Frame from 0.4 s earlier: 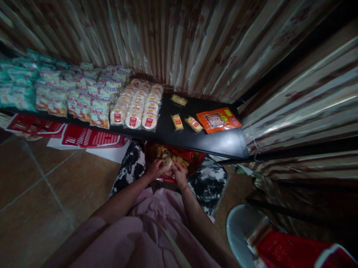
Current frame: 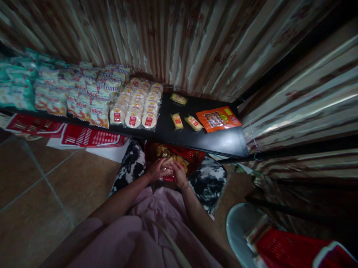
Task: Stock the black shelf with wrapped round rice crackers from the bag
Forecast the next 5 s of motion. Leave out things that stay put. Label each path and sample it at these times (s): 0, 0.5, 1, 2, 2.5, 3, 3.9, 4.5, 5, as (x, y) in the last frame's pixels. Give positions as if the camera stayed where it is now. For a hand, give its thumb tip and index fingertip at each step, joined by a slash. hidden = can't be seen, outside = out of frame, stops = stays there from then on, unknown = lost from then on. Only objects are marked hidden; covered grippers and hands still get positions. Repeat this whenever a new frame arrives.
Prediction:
wrapped round rice cracker with red label: (167, 165) (162, 160) (162, 159) (166, 162) (166, 163) (166, 160) (165, 163) (160, 160) (158, 158)
left hand: (168, 170)/(167, 160) (160, 158)/(161, 160) (160, 157)/(162, 159) (159, 157)/(161, 159) (160, 162)/(159, 162) (160, 161)/(159, 160) (162, 159)/(162, 159) (159, 156)/(162, 160) (152, 152)/(157, 155)
right hand: (171, 163)/(170, 161) (170, 164)/(170, 162) (168, 164)/(168, 164) (173, 161)/(174, 162) (173, 161)/(174, 163) (170, 164)/(171, 163) (165, 162)/(165, 163) (161, 160)/(162, 158) (162, 165)/(162, 160)

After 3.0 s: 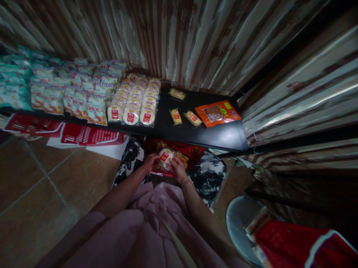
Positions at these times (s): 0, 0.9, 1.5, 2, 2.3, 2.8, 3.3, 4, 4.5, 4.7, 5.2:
wrapped round rice cracker with red label: (166, 156) (165, 159) (160, 156) (158, 154) (158, 155) (159, 156) (161, 156) (164, 158) (167, 156) (165, 155) (162, 157)
left hand: (160, 157)/(159, 156) (162, 155)/(162, 155) (159, 152)/(162, 156) (152, 148)/(157, 151) (152, 148)/(155, 151) (154, 150)/(156, 152) (156, 152)/(158, 153) (164, 155)/(164, 153) (165, 153)/(165, 153) (161, 152)/(164, 152) (160, 155)/(158, 150)
right hand: (169, 159)/(171, 159) (165, 158)/(165, 159) (161, 156)/(162, 154) (162, 160)/(162, 156) (163, 161)/(163, 156) (165, 161)/(165, 157) (167, 159)/(168, 157) (167, 161)/(165, 160) stops

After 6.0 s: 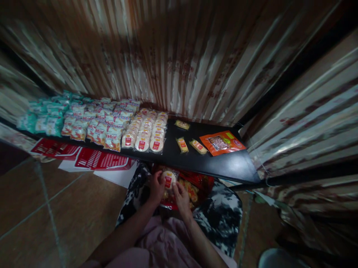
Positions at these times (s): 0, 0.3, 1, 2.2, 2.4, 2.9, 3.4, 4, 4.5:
wrapped round rice cracker with red label: (168, 180) (167, 177) (158, 159) (156, 149) stops
left hand: (163, 179)/(162, 172) (161, 175)/(160, 169) (152, 159)/(151, 154) (155, 154)/(154, 148) (155, 154)/(153, 148) (157, 155)/(153, 148) (155, 153)/(148, 144) (154, 153)/(150, 144) (153, 159)/(150, 150)
right hand: (174, 184)/(170, 184) (172, 181)/(170, 180) (163, 162)/(163, 159) (162, 152)/(164, 150) (162, 153)/(165, 147) (162, 152)/(165, 147) (162, 153)/(165, 147) (161, 153)/(165, 147) (171, 170)/(168, 167)

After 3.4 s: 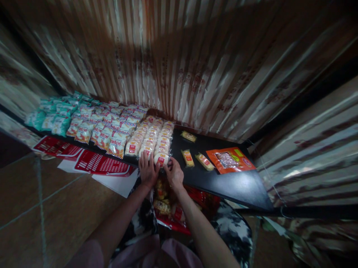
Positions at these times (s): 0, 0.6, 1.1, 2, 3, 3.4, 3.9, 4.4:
wrapped round rice cracker with red label: (178, 213) (178, 213) (178, 213) (177, 214) (179, 212) (178, 210) (177, 206) (170, 205)
left hand: (159, 164)/(153, 154) (158, 164)/(155, 154) (156, 170)/(154, 160) (170, 214)/(173, 209) (169, 207)/(170, 204) (171, 208)/(172, 205) (175, 206)/(174, 206) (171, 202)/(171, 203)
right hand: (166, 165)/(169, 159) (165, 165)/(169, 159) (175, 185)/(171, 180) (184, 210)/(185, 203) (179, 211)/(180, 205) (180, 211)/(181, 205) (178, 211)/(177, 203) (175, 212)/(174, 206)

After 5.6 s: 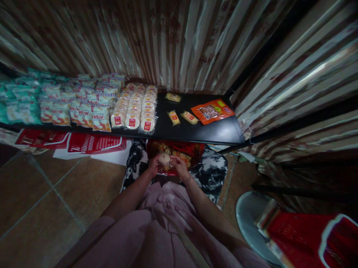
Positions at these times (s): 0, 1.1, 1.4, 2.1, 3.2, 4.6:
wrapped round rice cracker with red label: (164, 159) (164, 158) (164, 157) (169, 156) (165, 157) (144, 138)
left hand: (159, 155)/(161, 156) (163, 153)/(165, 155) (163, 152)/(165, 154) (166, 158)/(165, 157) (160, 156)/(161, 153) (138, 139)/(138, 134)
right hand: (170, 160)/(170, 158) (166, 158)/(165, 159) (165, 158)/(164, 158) (168, 158)/(167, 162) (169, 157)/(167, 159) (150, 142)/(150, 138)

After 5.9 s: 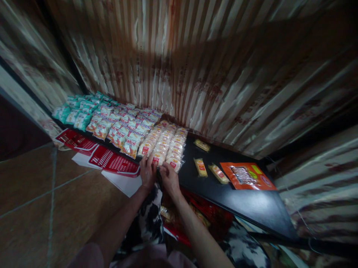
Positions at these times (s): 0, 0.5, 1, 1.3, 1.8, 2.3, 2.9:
left hand: (156, 163)/(152, 156) (159, 165)/(157, 158) (159, 164)/(158, 157) (160, 163)/(159, 156) (160, 163)/(157, 155) (154, 162)/(155, 154) (156, 156)/(153, 147)
right hand: (162, 169)/(162, 163) (173, 169)/(171, 162) (171, 167)/(172, 157) (171, 166)/(171, 156) (166, 165)/(165, 156) (162, 165)/(159, 156) (162, 165)/(160, 156)

